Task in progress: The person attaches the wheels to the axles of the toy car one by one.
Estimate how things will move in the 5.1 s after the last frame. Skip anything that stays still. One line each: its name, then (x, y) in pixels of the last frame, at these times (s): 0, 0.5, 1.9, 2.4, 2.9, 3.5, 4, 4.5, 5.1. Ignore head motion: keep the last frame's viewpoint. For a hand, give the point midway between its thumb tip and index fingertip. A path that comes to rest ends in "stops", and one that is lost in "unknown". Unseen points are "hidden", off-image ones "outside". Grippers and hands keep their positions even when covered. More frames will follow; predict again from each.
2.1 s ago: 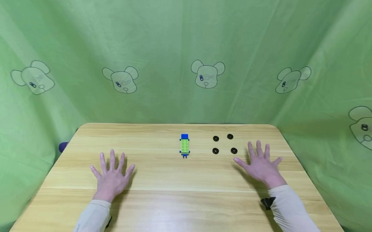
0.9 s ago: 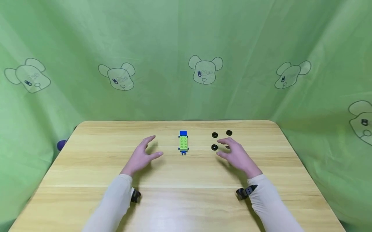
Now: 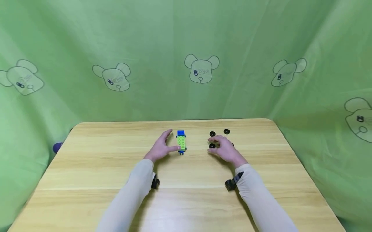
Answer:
small black toy wheel: (212, 146) (212, 146) (211, 145) (209, 145) (208, 145) (206, 144) (204, 146) (201, 148) (194, 149)
left hand: (186, 138) (190, 137) (192, 139) (194, 139) (194, 142) (192, 140) (191, 141) (192, 141) (194, 142)
right hand: (217, 144) (219, 145) (218, 145) (217, 144) (215, 144) (213, 144) (212, 146) (208, 147) (202, 150)

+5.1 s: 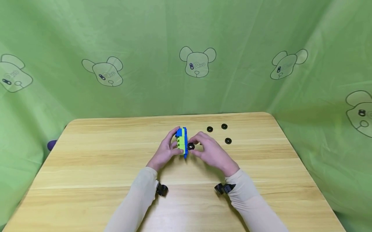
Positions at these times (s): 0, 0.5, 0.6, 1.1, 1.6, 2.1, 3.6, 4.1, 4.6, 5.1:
small black toy wheel: (191, 146) (188, 148) (188, 148) (187, 149) (186, 150) (185, 150) (185, 150) (185, 152) (182, 153) (181, 153)
right hand: (199, 146) (196, 148) (196, 149) (195, 150) (195, 147) (196, 147) (195, 149) (196, 150) (225, 140) (238, 138)

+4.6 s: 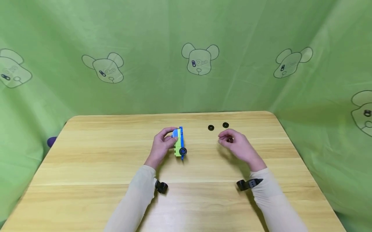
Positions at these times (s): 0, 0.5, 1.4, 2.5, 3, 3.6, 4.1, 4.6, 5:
blue and green toy car: (179, 142) (178, 143) (179, 144) (180, 144) (182, 145) (183, 147) stops
small black toy wheel: (183, 151) (182, 152) (183, 153) (184, 154) (185, 155) (187, 156) stops
small black toy wheel: (230, 140) (230, 140) (229, 139) (220, 138) (211, 138) (203, 137) (195, 137) (188, 137) (187, 138)
right hand: (227, 139) (239, 137) (236, 139) (227, 138) (219, 138) (211, 137) (203, 137) (197, 138) (195, 138)

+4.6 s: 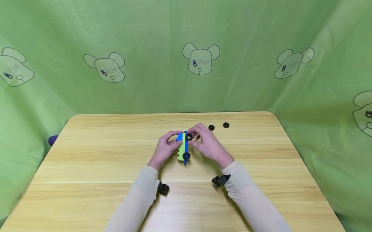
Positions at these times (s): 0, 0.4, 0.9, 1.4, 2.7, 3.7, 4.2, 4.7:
blue and green toy car: (183, 147) (184, 149) (183, 149) (183, 147) (182, 146) (182, 146) (181, 144) (177, 140)
small black toy wheel: (186, 156) (187, 158) (187, 158) (186, 156) (184, 156) (184, 155) (185, 154) (184, 147)
small black toy wheel: (189, 137) (188, 138) (187, 138) (185, 138) (184, 137) (184, 136) (182, 135) (177, 130)
left hand: (191, 137) (192, 138) (193, 135) (192, 135) (192, 134) (191, 136) (189, 135) (183, 133)

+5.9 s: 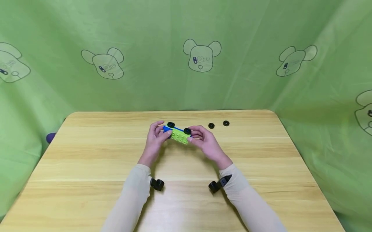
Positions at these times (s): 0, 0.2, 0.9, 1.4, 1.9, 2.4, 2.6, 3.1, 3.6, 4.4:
blue and green toy car: (178, 135) (178, 135) (180, 136) (182, 136) (182, 139) (183, 142) (183, 143) (182, 144) stops
small black toy wheel: (171, 125) (170, 128) hidden hidden (169, 139) hidden hidden hidden (183, 152) (183, 152)
left hand: (177, 126) (179, 128) (188, 135) (189, 137) (190, 138) (191, 139) (191, 140) (190, 141) stops
right hand: (197, 134) (199, 132) (201, 131) (201, 131) (200, 131) (199, 131) (199, 131) (195, 131) (205, 126) (218, 124)

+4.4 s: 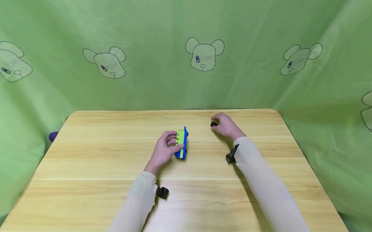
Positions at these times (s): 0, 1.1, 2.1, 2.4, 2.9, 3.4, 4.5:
small black toy wheel: (214, 124) (214, 127) (210, 128) (206, 130) (198, 134) (191, 136) (186, 137)
right hand: (220, 123) (222, 127) (217, 129) (214, 130) (205, 134) (198, 136) (195, 136)

